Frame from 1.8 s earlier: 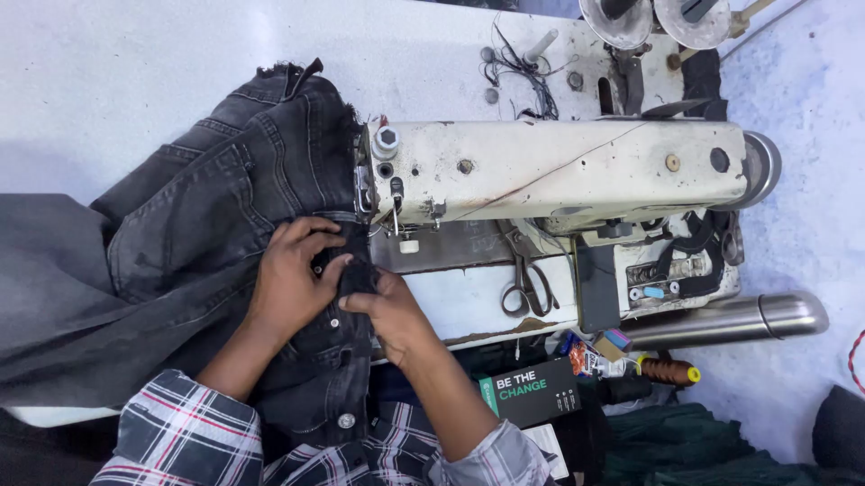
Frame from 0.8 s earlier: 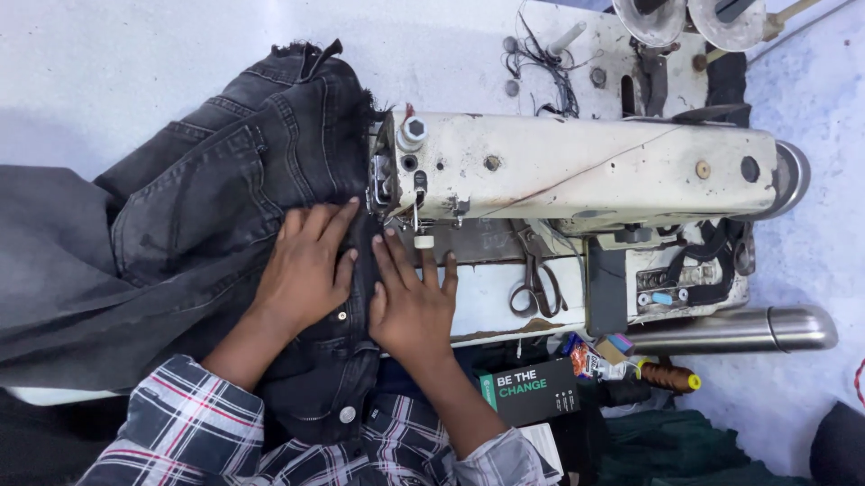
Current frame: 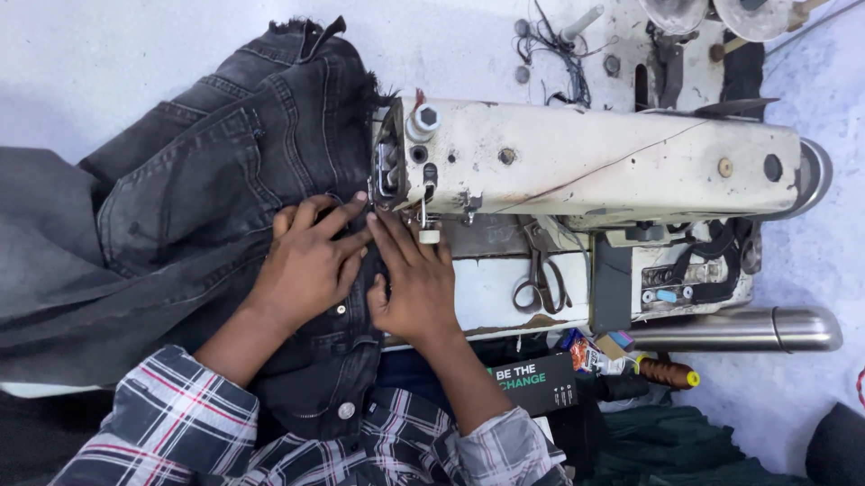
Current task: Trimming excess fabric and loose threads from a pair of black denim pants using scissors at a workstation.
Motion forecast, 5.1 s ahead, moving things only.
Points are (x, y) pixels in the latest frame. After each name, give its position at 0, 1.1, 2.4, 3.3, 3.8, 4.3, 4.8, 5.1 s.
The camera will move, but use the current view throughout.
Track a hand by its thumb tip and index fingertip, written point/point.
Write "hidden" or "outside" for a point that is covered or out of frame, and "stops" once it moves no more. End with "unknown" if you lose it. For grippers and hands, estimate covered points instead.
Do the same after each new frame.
black denim pants: (210, 223) (221, 206) (214, 205) (221, 181) (210, 181) (212, 170) (197, 202) (206, 210)
left hand: (355, 259)/(369, 233) (361, 250)/(374, 219) (368, 278)/(375, 229) (362, 254)/(374, 223) (318, 381)/(314, 321) (178, 235)/(154, 261) (380, 388)/(360, 365) (345, 405)/(334, 379)
right hand: (377, 283)/(375, 216) (379, 272)/(396, 217) (385, 276)/(389, 225) (379, 250)/(387, 223) (384, 280)/(352, 252) (370, 256)/(388, 229) (234, 408)/(240, 374) (344, 359)/(323, 356)

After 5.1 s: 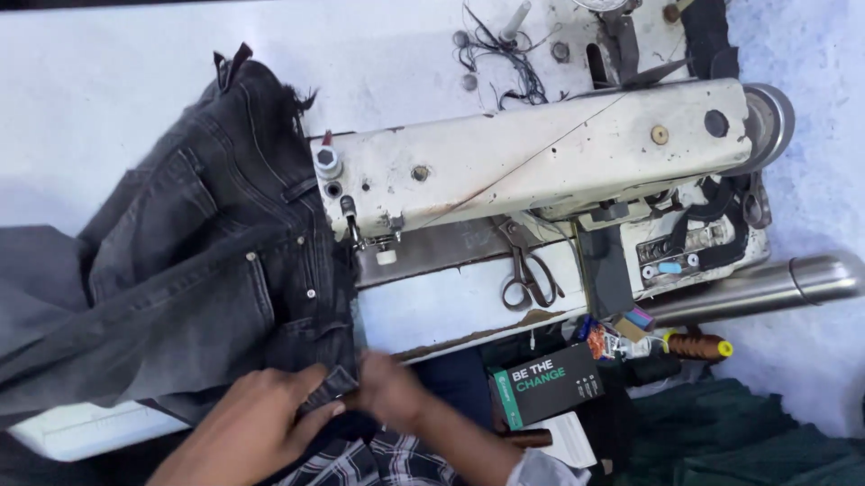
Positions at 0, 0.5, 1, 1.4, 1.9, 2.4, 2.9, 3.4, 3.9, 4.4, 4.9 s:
left hand: (335, 414)/(325, 391) (324, 276)/(328, 251) (328, 283)/(330, 259) (338, 298)/(344, 272) (336, 292)/(339, 261) (339, 292)/(340, 267) (323, 291)/(338, 248) (346, 302)/(346, 271) (346, 310)/(349, 281) (346, 299)/(348, 248) (344, 291)/(346, 243)
right hand: (346, 374)/(328, 374) (342, 324)/(343, 314) (341, 303)/(355, 294) (359, 295)/(370, 296) (356, 305)/(379, 290) (350, 311)/(391, 293) (359, 318)/(336, 295) (358, 308)/(368, 263) (354, 311)/(340, 249) (355, 306)/(357, 241) (357, 297)/(365, 244)

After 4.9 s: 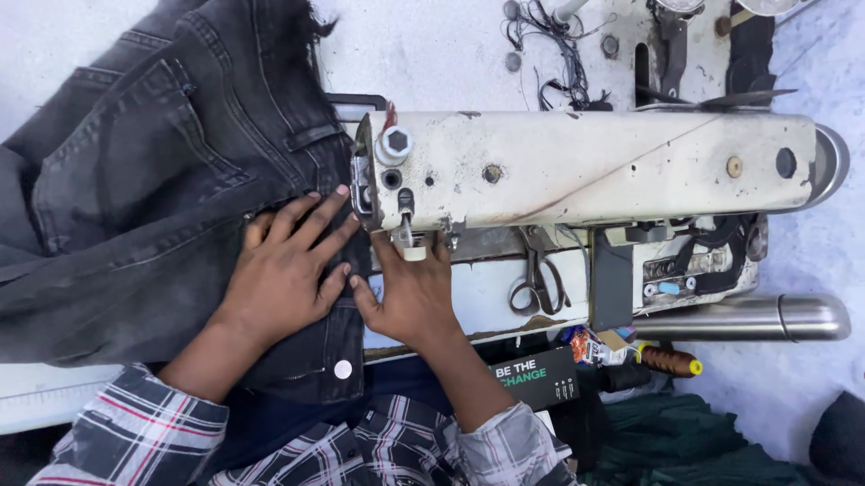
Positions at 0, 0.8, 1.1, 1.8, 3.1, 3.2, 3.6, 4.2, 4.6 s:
black denim pants: (176, 200) (169, 187) (172, 180) (201, 194) (163, 161) (154, 153) (160, 157) (148, 175) (159, 171)
left hand: (345, 271)/(353, 218) (346, 272)/(357, 244) (346, 264)/(357, 233) (215, 243)/(132, 159) (311, 320)/(322, 269) (273, 293)/(264, 268) (318, 324)/(329, 272) (335, 267)/(337, 237) (343, 273)/(346, 230)
right hand: (358, 279)/(373, 222) (359, 269)/(366, 221) (361, 269)/(371, 224) (371, 319)/(389, 305) (346, 377)/(333, 314) (356, 334)/(351, 286) (298, 418)/(268, 347) (345, 263)/(349, 270) (353, 275)/(371, 247)

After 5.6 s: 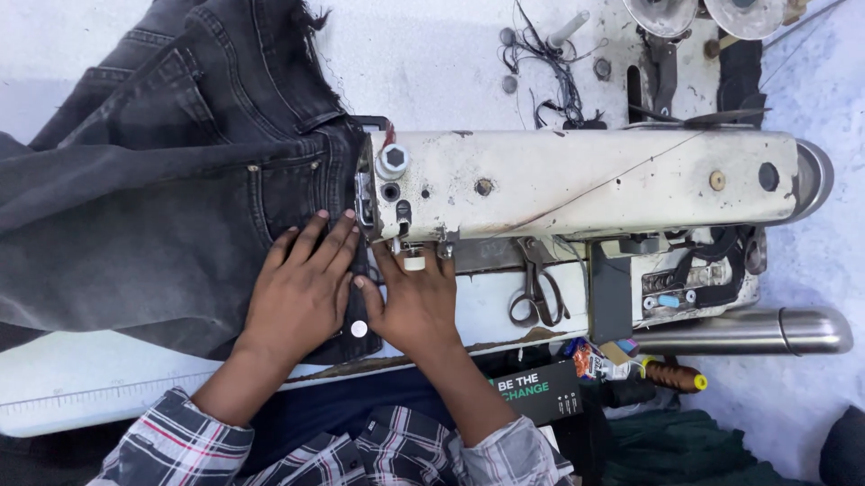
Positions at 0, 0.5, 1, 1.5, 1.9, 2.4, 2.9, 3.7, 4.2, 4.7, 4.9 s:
black denim pants: (189, 189) (185, 169) (188, 163) (176, 138) (174, 134) (163, 129) (160, 119) (87, 226) (68, 218) (59, 226) (73, 269)
metal tailor's scissors: (534, 283) (534, 283) (534, 283) (534, 283) (534, 283) (534, 283) (534, 283) (534, 283) (524, 285) (399, 346) (482, 310)
left hand: (349, 274)/(353, 227) (352, 274)/(356, 234) (356, 291)/(355, 239) (358, 266)/(352, 216) (357, 261)/(349, 208) (359, 252)/(349, 198) (357, 238)/(348, 173) (320, 277)/(266, 195) (303, 342)/(301, 298) (290, 360)/(295, 331) (240, 275)/(224, 263)
right hand: (361, 279)/(377, 238) (363, 277)/(377, 239) (366, 280)/(367, 237) (374, 273)/(372, 242) (427, 280)/(431, 260) (679, 256)/(695, 247) (860, 196)/outside (858, 239)/(857, 239) (521, 305)/(536, 289) (403, 376)/(413, 390) (475, 338)/(494, 334)

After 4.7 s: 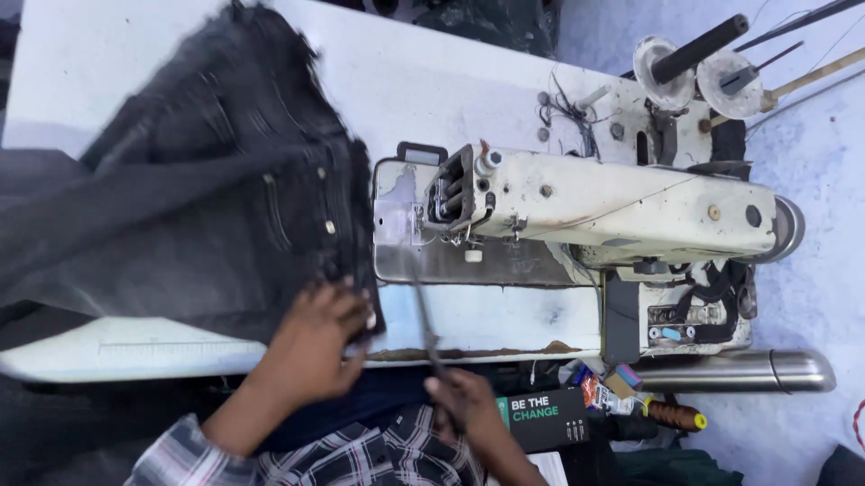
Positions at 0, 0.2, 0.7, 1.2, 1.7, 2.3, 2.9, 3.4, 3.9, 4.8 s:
black denim pants: (210, 196) (203, 234) (221, 269) (235, 287) (230, 279) (250, 280) (256, 272) (257, 271) (258, 272) (258, 282)
metal tailor's scissors: (432, 351) (508, 324) (530, 299) (530, 299) (530, 299) (529, 301) (501, 386) (446, 436) (440, 426) (438, 408)
left hand: (358, 336)/(364, 313) (327, 259)/(312, 250) (378, 251)/(315, 197) (361, 310)/(357, 251) (358, 305)/(366, 250) (401, 399)/(396, 343) (384, 419)/(404, 362) (391, 425)/(393, 408) (403, 427)/(393, 411) (383, 394)/(403, 364)
right hand: (432, 383)/(437, 399) (499, 352)/(515, 350) (364, 390)/(358, 387) (392, 399)/(406, 386) (374, 323)/(395, 268) (521, 324)/(541, 305) (508, 415)/(501, 433) outside (444, 470)/(448, 483) (436, 452)/(433, 455)

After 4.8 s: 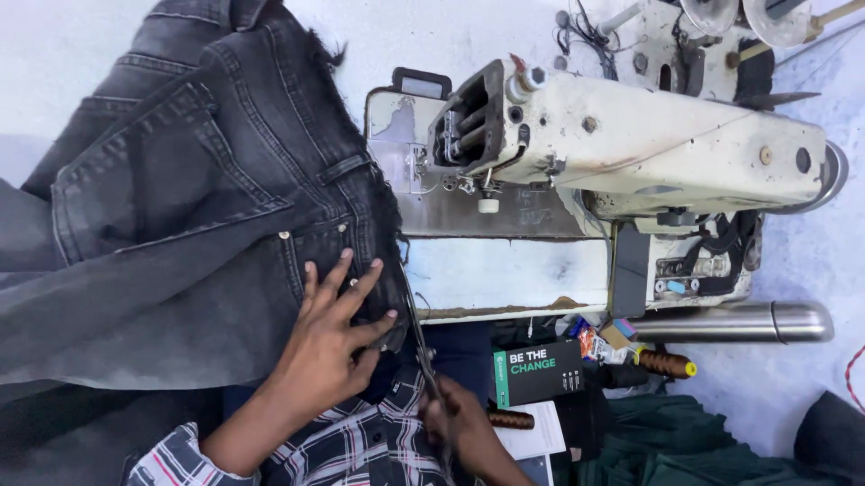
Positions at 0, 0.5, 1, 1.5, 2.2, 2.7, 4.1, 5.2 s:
black denim pants: (216, 229) (213, 237) (210, 238) (212, 240) (212, 242) (213, 244) (214, 251) (217, 266)
metal tailor's scissors: (427, 362) (419, 348) (418, 348) (417, 350) (414, 333) (415, 336) (414, 325) (411, 314)
left hand: (373, 352)/(394, 319) (369, 351)/(393, 327) (368, 353)/(393, 332) (367, 354)/(393, 330) (367, 361)/(391, 335) (368, 360)/(390, 337) (364, 373)/(388, 351) (360, 390)/(386, 367)
right hand: (426, 405)/(423, 408) (413, 383)/(421, 391) (408, 387)/(417, 400) (404, 389)/(412, 406) (406, 369)/(409, 383) (409, 373)/(411, 396) (409, 359)/(403, 377) (408, 350)/(406, 369)

